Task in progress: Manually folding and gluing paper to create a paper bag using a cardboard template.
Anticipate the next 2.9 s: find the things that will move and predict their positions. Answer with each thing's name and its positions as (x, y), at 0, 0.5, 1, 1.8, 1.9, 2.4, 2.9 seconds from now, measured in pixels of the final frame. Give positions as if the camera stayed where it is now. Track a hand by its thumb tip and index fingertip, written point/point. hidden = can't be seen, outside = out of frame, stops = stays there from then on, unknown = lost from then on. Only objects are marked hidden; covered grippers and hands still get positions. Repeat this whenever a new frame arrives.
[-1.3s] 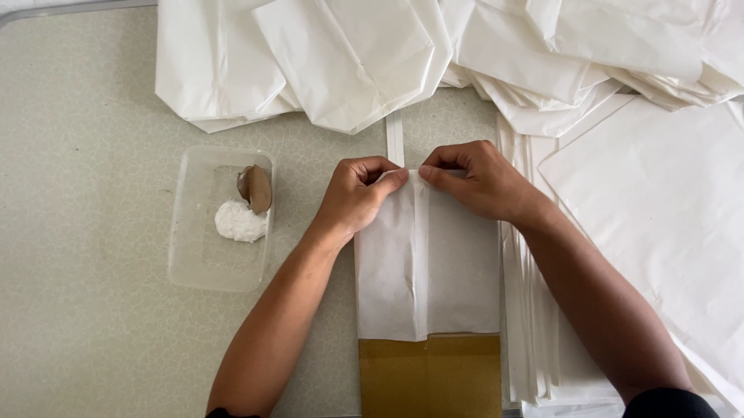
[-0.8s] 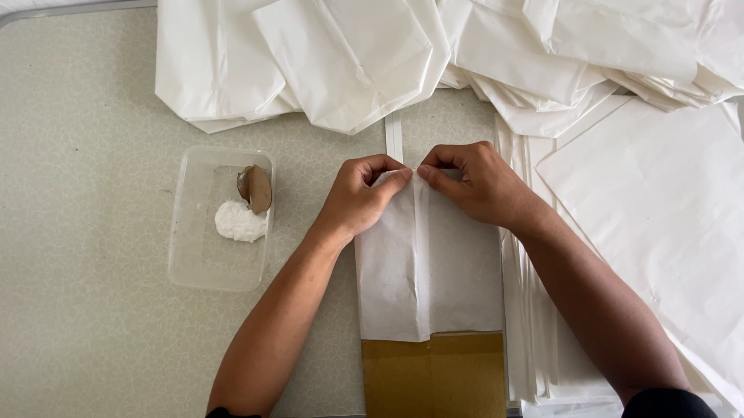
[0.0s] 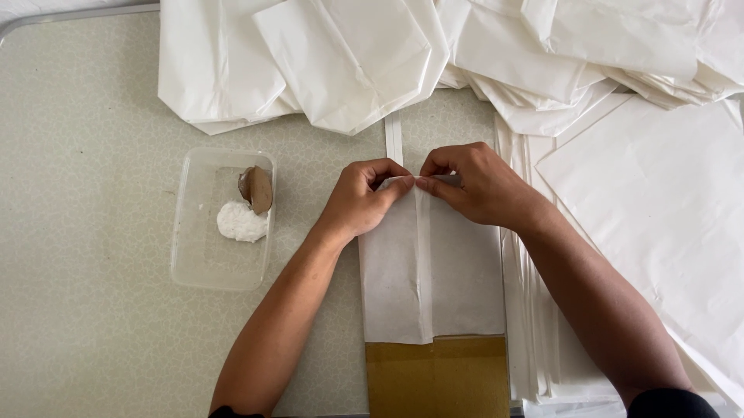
left hand: (414, 179)/(417, 180) (415, 183)/(417, 184) (415, 184)/(415, 183) (408, 184)/(411, 183) (408, 185)/(410, 183) (410, 177)/(412, 183) (393, 175)/(406, 168)
right hand: (419, 182)/(425, 186) (422, 181)/(434, 193) (424, 185)/(425, 188) (436, 156)/(436, 171) (436, 144)/(426, 165) (436, 176)/(440, 193) (422, 173)/(425, 189)

